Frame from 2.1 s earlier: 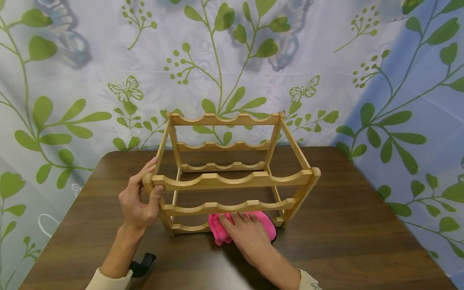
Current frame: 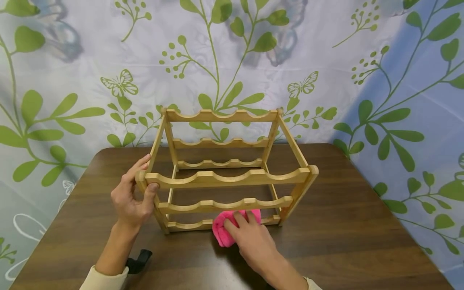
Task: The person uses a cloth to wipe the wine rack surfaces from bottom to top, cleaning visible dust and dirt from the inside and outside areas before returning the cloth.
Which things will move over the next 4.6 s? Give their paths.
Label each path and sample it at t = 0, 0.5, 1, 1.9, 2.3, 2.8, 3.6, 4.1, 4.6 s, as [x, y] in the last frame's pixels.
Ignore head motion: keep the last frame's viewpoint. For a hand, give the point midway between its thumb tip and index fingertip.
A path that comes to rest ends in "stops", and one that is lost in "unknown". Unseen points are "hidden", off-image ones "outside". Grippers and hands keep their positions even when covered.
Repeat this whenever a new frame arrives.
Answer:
wooden wine rack: [225, 175] [226, 175] [225, 174] [224, 174] [228, 175] [226, 173] [219, 167] [216, 167] [213, 165]
pink cloth with black trim: [232, 224] [207, 236] [251, 213] [333, 173] [319, 177] [314, 181] [282, 219] [276, 221] [273, 219]
left hand: [152, 175] [152, 175] [151, 174] [152, 171] [159, 176] [254, 174] [245, 174] [240, 171] [239, 170]
right hand: [237, 230] [217, 237] unknown

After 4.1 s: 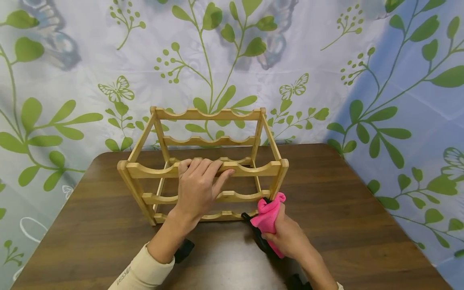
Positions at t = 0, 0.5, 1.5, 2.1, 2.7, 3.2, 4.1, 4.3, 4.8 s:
wooden wine rack: [207, 165] [204, 164] [204, 162] [204, 162] [202, 164] [201, 168] [199, 174] [201, 175] [205, 176]
pink cloth with black trim: [269, 219] [266, 217] [282, 194] [320, 169] [285, 176] [282, 177] [277, 159] [279, 157] [282, 156]
left hand: [230, 169] [229, 168] [228, 168] [227, 167] [221, 169] [211, 172] [198, 179] stops
right hand: [272, 225] [271, 226] [285, 189] [325, 167] [290, 177] [290, 181] [281, 154] [283, 153] [286, 152]

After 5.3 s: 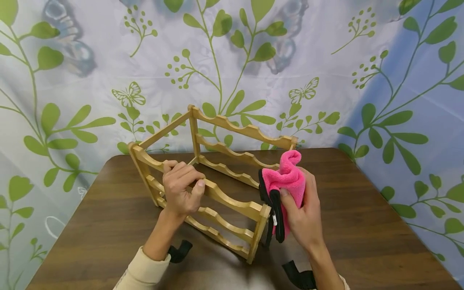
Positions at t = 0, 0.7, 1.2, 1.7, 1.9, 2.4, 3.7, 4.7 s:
wooden wine rack: [215, 182] [220, 180] [219, 179] [219, 178] [219, 179] [220, 179] [233, 178] [239, 178]
pink cloth with black trim: [283, 187] [290, 208] [259, 246] [254, 255] [254, 256] [258, 243] [264, 220] [253, 226]
left hand: [206, 181] [206, 177] [262, 211] [262, 210] [260, 210] [260, 211] [230, 217] [203, 200]
right hand: [289, 179] [301, 201] [263, 239] [253, 248] [251, 243] [261, 227] [278, 220] [264, 237]

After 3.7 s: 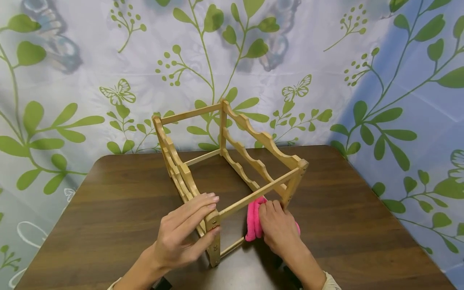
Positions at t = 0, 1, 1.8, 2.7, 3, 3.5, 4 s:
pink cloth with black trim: [257, 218] [247, 225] [207, 239] [260, 222] [280, 215] [274, 230] [270, 241]
left hand: [221, 219] [194, 201] [186, 197] [187, 198] [185, 195] stops
right hand: [271, 219] [258, 235] [216, 239] unknown

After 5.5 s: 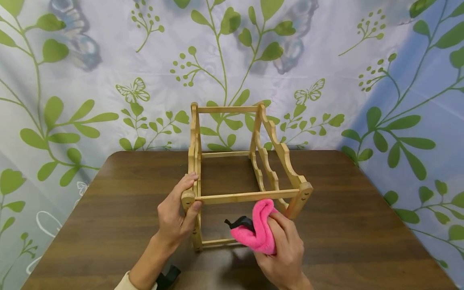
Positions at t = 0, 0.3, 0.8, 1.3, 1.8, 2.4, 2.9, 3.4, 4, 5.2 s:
pink cloth with black trim: hidden [245, 200] [258, 143] [253, 121] [239, 124] [212, 127] [214, 127] [246, 124] [251, 141] [239, 156]
left hand: [199, 194] [198, 194] [199, 201] stops

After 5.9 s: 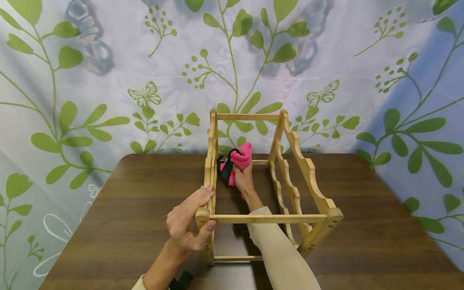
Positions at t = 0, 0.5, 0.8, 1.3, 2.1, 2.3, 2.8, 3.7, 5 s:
pink cloth with black trim: [236, 160] [226, 162] [226, 161] [238, 162] [230, 164] [224, 162] [223, 165] [221, 168] [219, 190]
right hand: [241, 159] [227, 163] [226, 165] [243, 164] [234, 162] [224, 161] [218, 171] [223, 172] [213, 202]

